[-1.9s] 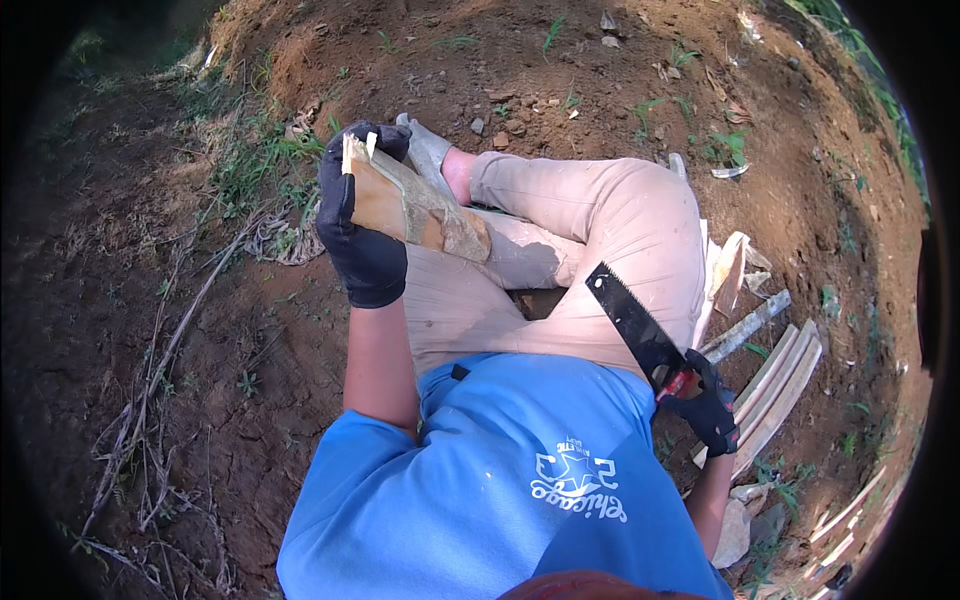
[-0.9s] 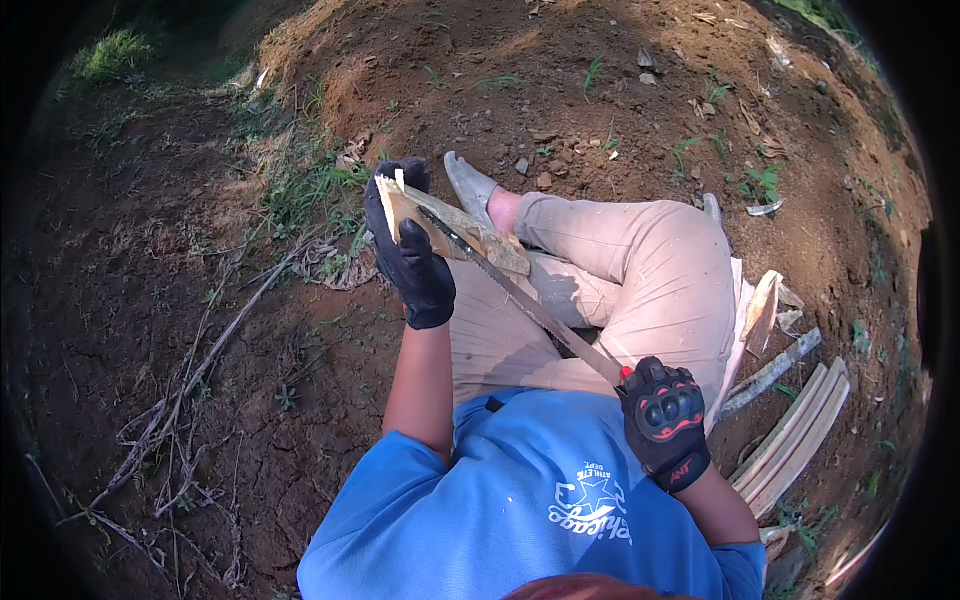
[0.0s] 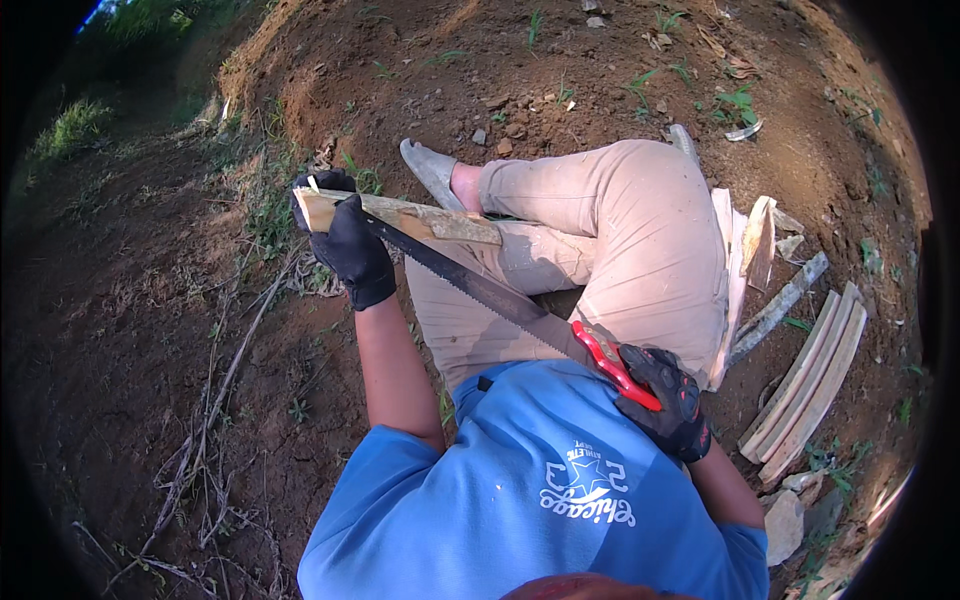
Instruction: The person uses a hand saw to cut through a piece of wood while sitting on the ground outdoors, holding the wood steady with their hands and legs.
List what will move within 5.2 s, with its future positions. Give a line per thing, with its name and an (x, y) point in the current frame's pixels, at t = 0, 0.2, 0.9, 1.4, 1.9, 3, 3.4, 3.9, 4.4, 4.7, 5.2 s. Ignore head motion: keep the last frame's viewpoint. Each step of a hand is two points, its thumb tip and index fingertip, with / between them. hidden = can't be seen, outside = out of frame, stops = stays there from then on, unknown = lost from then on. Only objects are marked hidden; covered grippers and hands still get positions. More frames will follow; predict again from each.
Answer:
hand saw with red handle: (518, 310) (504, 326) (509, 327) (509, 321) (506, 320) (509, 305) (520, 314) (517, 318) (509, 317) (500, 316) (495, 305)
left hand: (352, 203)/(318, 176) (351, 209)/(312, 179) (356, 215)/(317, 186) (356, 206)/(326, 185) (353, 205)/(325, 186) (327, 192)/(319, 165) (299, 214)/(313, 171) (291, 236)/(311, 184) (282, 242)/(299, 198) (285, 241)/(300, 194) (293, 236)/(310, 185)
right hand: (619, 411)/(626, 367) (614, 435)/(615, 390) (614, 438)/(619, 405) (611, 439)/(620, 409) (602, 440)/(615, 408) (623, 401)/(620, 374) (636, 428)/(632, 401) (615, 413)/(617, 385) (630, 428)/(625, 404) (627, 433)/(625, 409) (621, 427)/(616, 404)

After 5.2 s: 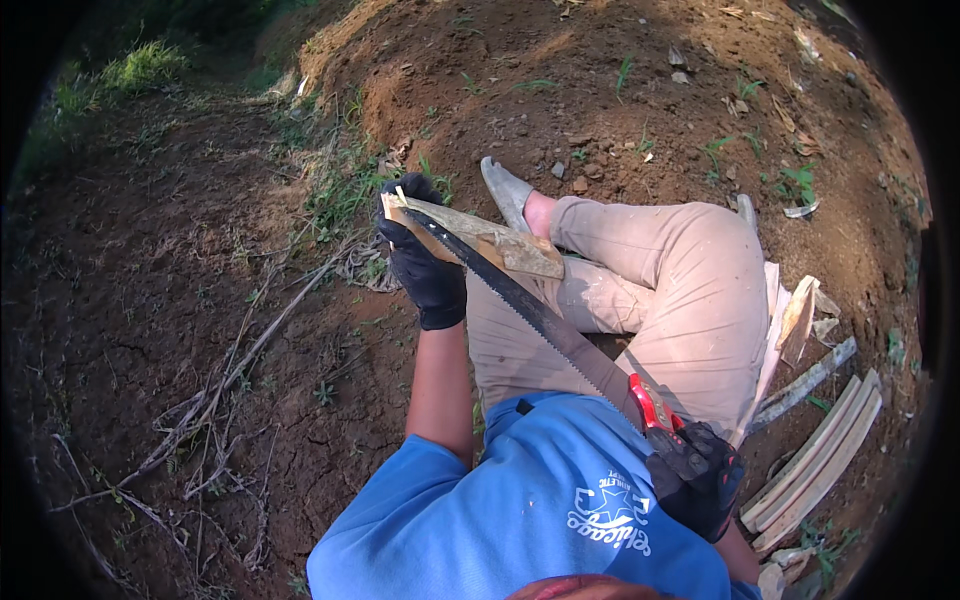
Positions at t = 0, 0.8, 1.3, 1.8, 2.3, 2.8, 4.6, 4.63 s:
hand saw with red handle: (558, 334) (558, 338) (569, 344) (569, 325) (569, 343) (571, 356) (611, 367) (610, 367)
piece of wood with peeling bark: (474, 237) (477, 237) (478, 241) (479, 246) (484, 239) (493, 238) (505, 318) (504, 319)
left hand: (381, 227)/(402, 181) (394, 223)/(414, 178) (403, 236)/(399, 186) (426, 238)/(422, 205) (430, 217)/(410, 189) (447, 205)/(420, 181) (539, 347)/(452, 280) (541, 347)/(451, 281)
right hand: (649, 469)/(651, 445) (653, 456)/(654, 426) (665, 484)/(673, 453) (652, 450)/(658, 426) (654, 485)/(666, 459) (629, 482)/(647, 451) (696, 426)/(718, 396) (692, 423)/(715, 394)

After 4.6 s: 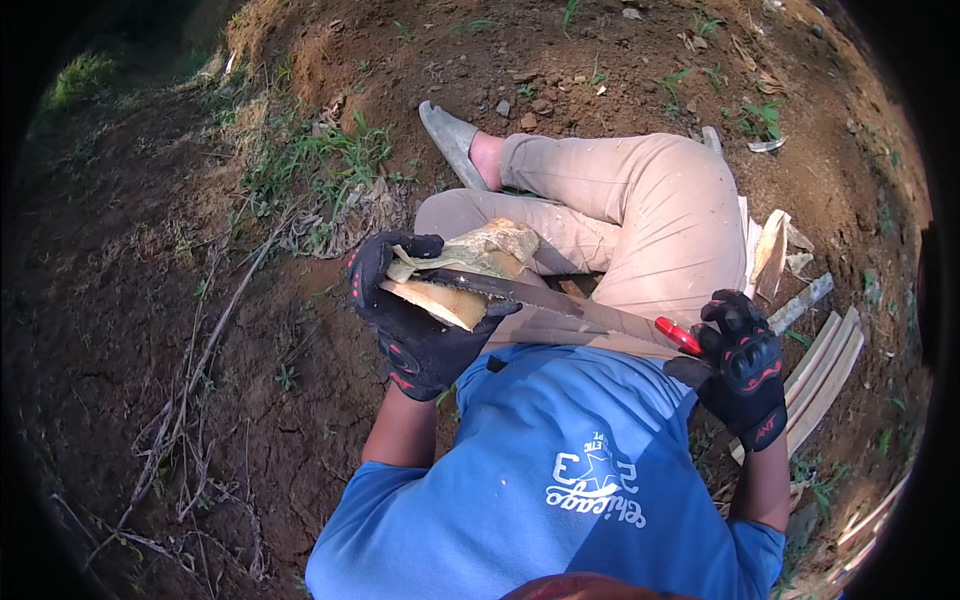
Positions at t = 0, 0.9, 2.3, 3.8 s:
hand saw with red handle: (585, 312) (572, 329) (565, 351) (564, 319)
piece of wood with peeling bark: (465, 270) (457, 276) (464, 271) (485, 249)
left hand: (510, 298)/(398, 233) (500, 290)/(395, 229) (431, 279)/(371, 239) (477, 257)/(417, 215)
right hand: (680, 368)/(702, 336) (681, 418)/(651, 345) (661, 437)/(615, 350) (624, 424)/(599, 316)

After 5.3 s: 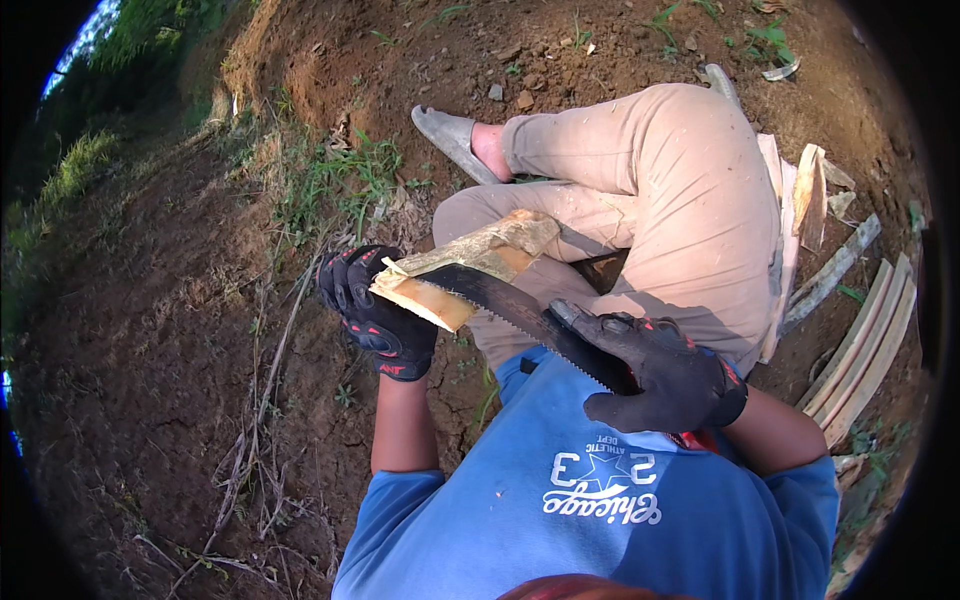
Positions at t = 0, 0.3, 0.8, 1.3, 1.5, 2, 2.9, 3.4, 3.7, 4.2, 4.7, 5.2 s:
hand saw with red handle: (558, 336) (583, 299) (576, 339) (594, 322) (596, 327) (599, 333) (590, 340) (634, 324) (637, 319) (600, 345) (563, 294) (570, 310)
piece of wood with peeling bark: (465, 262) (467, 254) (471, 273) (476, 282) (480, 281) (488, 273) (509, 287) (510, 280) (503, 283) (500, 294) (500, 280) (510, 283)
left hand: (425, 266)/(389, 252) (456, 259)/(400, 223) (434, 269)/(406, 229) (449, 271)/(438, 193) (454, 275)/(442, 199) (472, 304)/(459, 238) (571, 353)/(518, 325) (613, 392)/(579, 374) (589, 402)/(552, 390) (572, 405)/(541, 394) (574, 391)/(543, 372) (582, 395)/(565, 375)
right hand: (592, 414)/(571, 309) (637, 402)/(601, 296) (647, 421)/(598, 333) (662, 411)/(622, 359) (667, 424)/(621, 353) (696, 461)/(655, 327) (727, 463)/(675, 364) (667, 416)/(625, 341) (674, 373)/(617, 321) (668, 364)/(607, 332) (637, 353)/(579, 319) (650, 355)/(591, 314)

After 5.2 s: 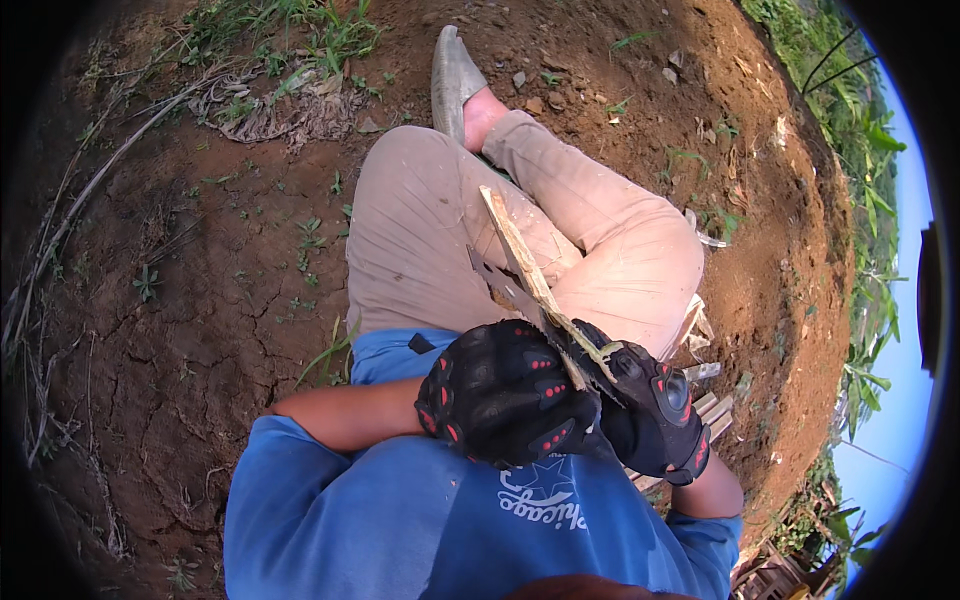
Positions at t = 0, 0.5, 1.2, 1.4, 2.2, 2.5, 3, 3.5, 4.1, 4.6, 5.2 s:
hand saw with red handle: (555, 330) (559, 352) (544, 367) (561, 353) (556, 357) (561, 362) (536, 404) (544, 388) (545, 350) (570, 310) (574, 278)
piece of wood with peeling bark: (534, 279) (536, 314) (539, 312) (549, 315) (533, 300) (504, 260) (516, 294) (521, 284) (496, 250) (515, 217) (531, 194)
left hand: (560, 416)/(584, 398) (474, 392)/(489, 307) (514, 436)/(557, 342) (514, 395)/(540, 274) (487, 349)/(505, 244) (461, 313)/(450, 195) (452, 305)/(500, 185) (462, 312)/(538, 215) (466, 258)/(456, 184) (475, 202)/(485, 136) (509, 164)/(516, 97)
right hand: (613, 397)/(589, 347) (583, 402)/(565, 397) (585, 417)/(572, 360) (584, 400)/(564, 361) (549, 424)/(570, 338) (565, 452)/(568, 338) (556, 495)/(542, 374) (551, 470)/(549, 344) (543, 413)/(532, 323) (559, 369)/(551, 276) (565, 325)/(545, 267)

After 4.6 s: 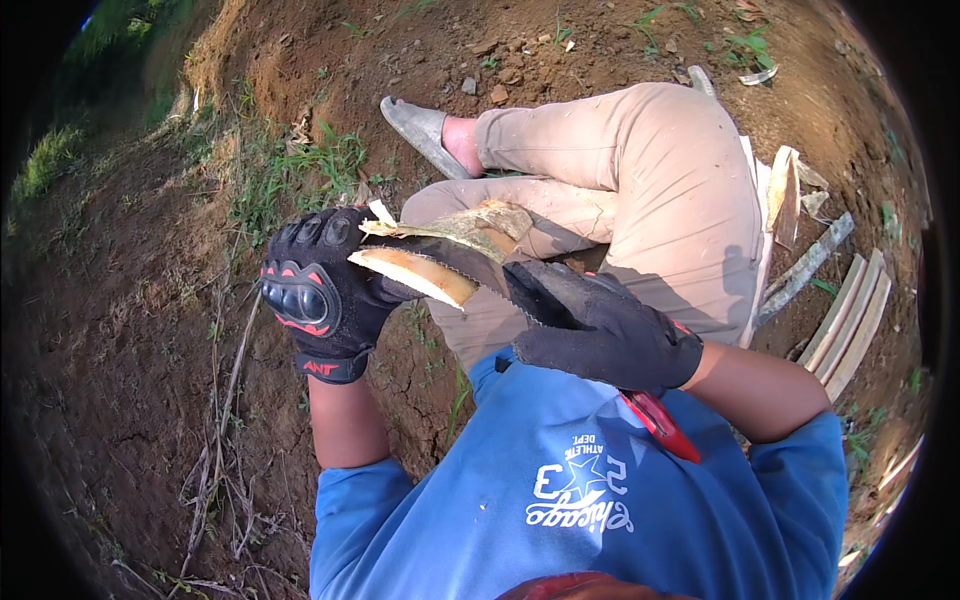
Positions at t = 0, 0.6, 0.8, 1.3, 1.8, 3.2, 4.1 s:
hand saw with red handle: (528, 292) (528, 257) (543, 276) (524, 288) (497, 285) (497, 255) (541, 328)
piece of wood with peeling bark: (447, 244) (448, 217) (449, 224) (448, 232) (424, 217) (393, 216) (467, 279)
left hand: (407, 259)/(368, 220) (407, 216)/(361, 179) (407, 229)/(377, 193) (385, 245)/(362, 192) (355, 220)/(338, 183) (348, 218)/(315, 151) (538, 309)/(475, 245)
right hand: (518, 359)/(512, 267) (517, 313)/(511, 259) (535, 350)/(541, 298) (533, 366)/(521, 264) (479, 345)/(494, 294) (499, 333)/(510, 281) (622, 423)/(570, 320)

